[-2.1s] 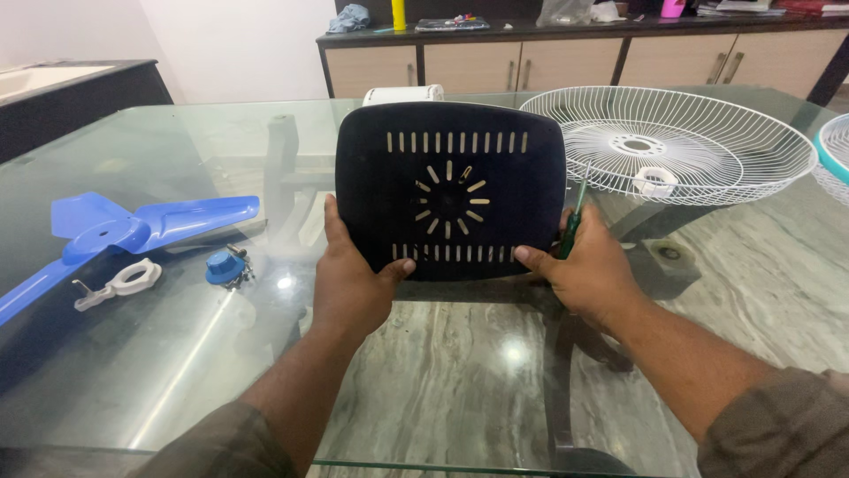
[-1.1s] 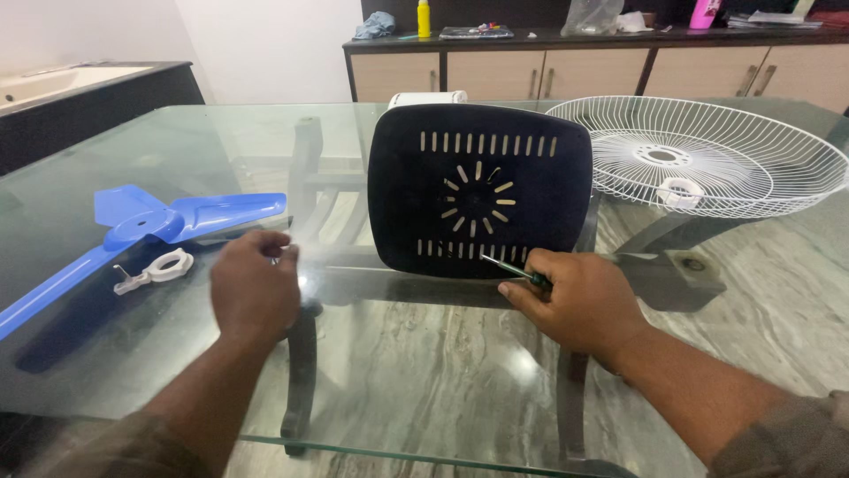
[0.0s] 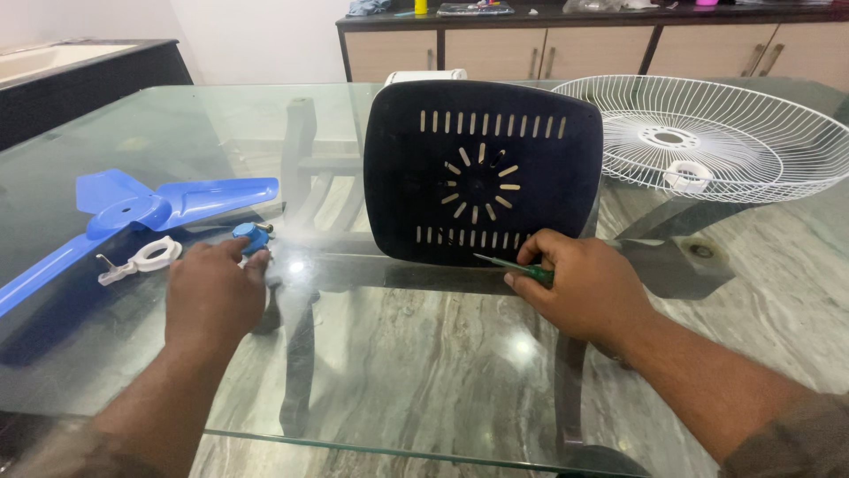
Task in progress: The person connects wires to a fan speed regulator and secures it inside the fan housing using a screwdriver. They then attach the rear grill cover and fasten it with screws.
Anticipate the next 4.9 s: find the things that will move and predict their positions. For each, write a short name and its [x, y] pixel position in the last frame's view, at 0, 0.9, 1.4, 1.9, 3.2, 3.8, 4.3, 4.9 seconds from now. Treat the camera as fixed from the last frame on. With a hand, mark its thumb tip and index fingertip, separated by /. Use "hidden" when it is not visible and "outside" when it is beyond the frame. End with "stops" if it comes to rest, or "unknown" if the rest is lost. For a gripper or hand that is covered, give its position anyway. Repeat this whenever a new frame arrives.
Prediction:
table fan body with black vented base cover: [482, 174] [482, 174] [482, 174] [482, 174] [481, 174] [472, 158] stops
green-handled screwdriver: [521, 270] [518, 269] [528, 244] [533, 242] [549, 242] [532, 261] [520, 292] [596, 236]
left hand: [257, 255]/[248, 243] [272, 262]/[284, 252] [452, 305]/[469, 298] [491, 302]/[489, 281] [444, 275]/[413, 243] [452, 288]/[428, 244] [434, 274]/[432, 277] [439, 273]/[435, 275]
right hand: [508, 282]/[530, 273] [509, 282]/[528, 268] [515, 261]/[523, 261] [520, 259]/[526, 261] [539, 247]/[558, 260] [519, 275]/[539, 282] [499, 306]/[499, 294] [595, 251]/[603, 250]

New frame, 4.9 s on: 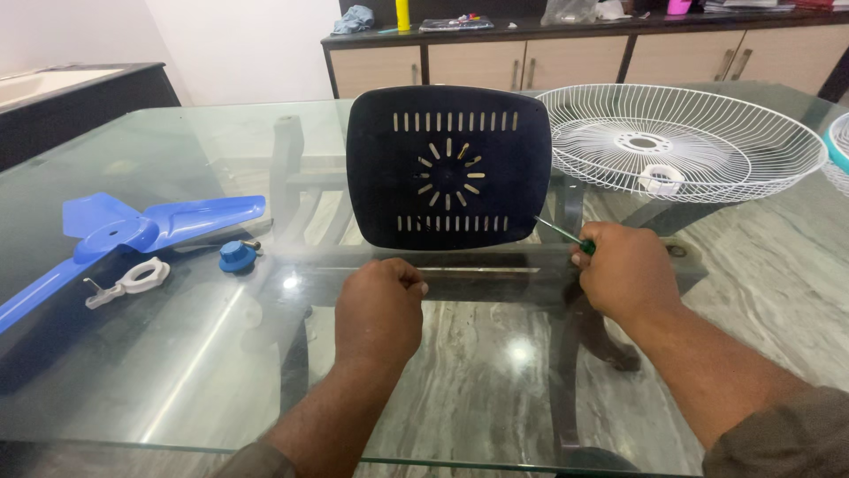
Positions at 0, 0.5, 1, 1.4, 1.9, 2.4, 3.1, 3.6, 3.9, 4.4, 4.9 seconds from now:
table fan body with black vented base cover: [448, 167] [448, 167] [448, 167] [448, 167] [448, 167] [447, 168] [473, 172] stops
green-handled screwdriver: [574, 240] [563, 231] [509, 279] [509, 282] [509, 284] [504, 280] [487, 275] [447, 270] [443, 279] [444, 295] [443, 289]
single small metal screw: hidden hidden [367, 242] [369, 240] [366, 240] [368, 234] [411, 252] stops
left hand: [422, 284]/[418, 285] [418, 293]/[417, 280] [365, 242]/[323, 224] [365, 245]/[320, 226] [365, 241]/[322, 228] [371, 237]/[365, 205] [403, 255]/[387, 230] stops
right hand: [574, 255]/[582, 254] [546, 249]/[573, 251] [500, 294]/[535, 304] [498, 298]/[535, 309] [499, 300]/[532, 312] [498, 299]/[531, 310] [495, 286]/[493, 270] [456, 284]/[457, 283] [452, 289]/[455, 285] [443, 293]/[438, 290] [447, 272]/[435, 289]

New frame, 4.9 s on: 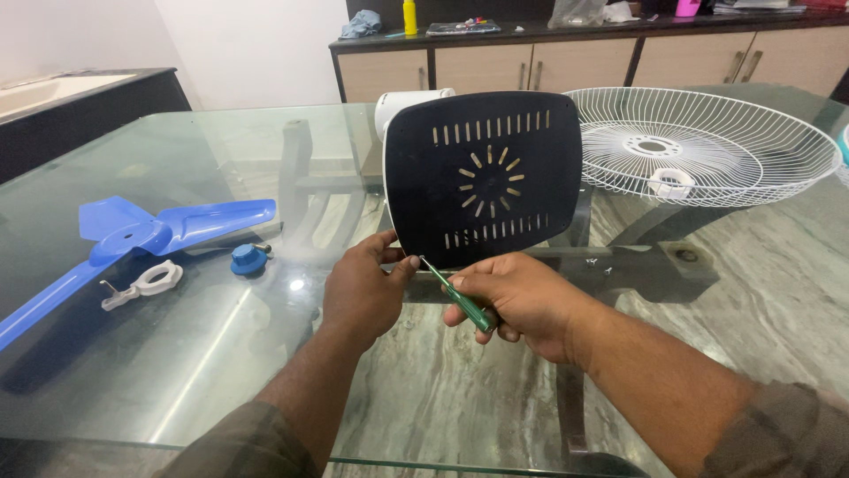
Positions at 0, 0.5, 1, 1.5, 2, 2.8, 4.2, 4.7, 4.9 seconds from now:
left hand: [414, 262]/[397, 232] [418, 259]/[384, 245] [427, 263]/[402, 259] [421, 264]/[430, 268] [418, 263]/[424, 259] [406, 255]/[426, 265] [407, 256]/[426, 259] stops
right hand: [459, 277]/[447, 293] [456, 273]/[438, 291] [446, 276]/[440, 299] [440, 293]/[433, 310] [437, 293]/[437, 303] [442, 293]/[439, 300] [450, 285]/[446, 297] stops

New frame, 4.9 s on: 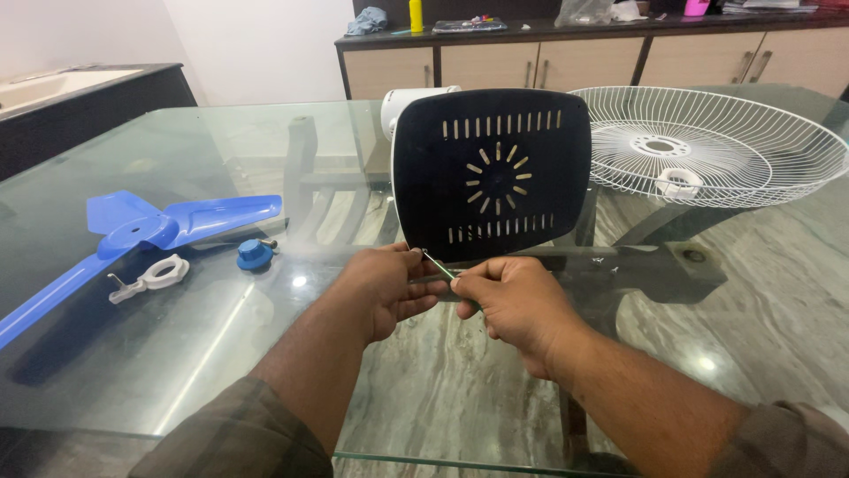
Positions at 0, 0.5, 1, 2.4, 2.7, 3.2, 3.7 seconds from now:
green-handled screwdriver: [455, 280] [455, 278] [456, 275] [450, 271] [451, 261] [451, 268] [445, 266]
left hand: [417, 250]/[435, 250] [414, 250]/[433, 251] [417, 245]/[417, 232] [424, 251]/[433, 243] stops
right hand: [455, 281]/[454, 292] [456, 282]/[454, 290] [457, 282]/[453, 286] [459, 276]/[453, 281] [466, 272]/[462, 263] [461, 266]/[454, 280] [452, 275]/[453, 277]

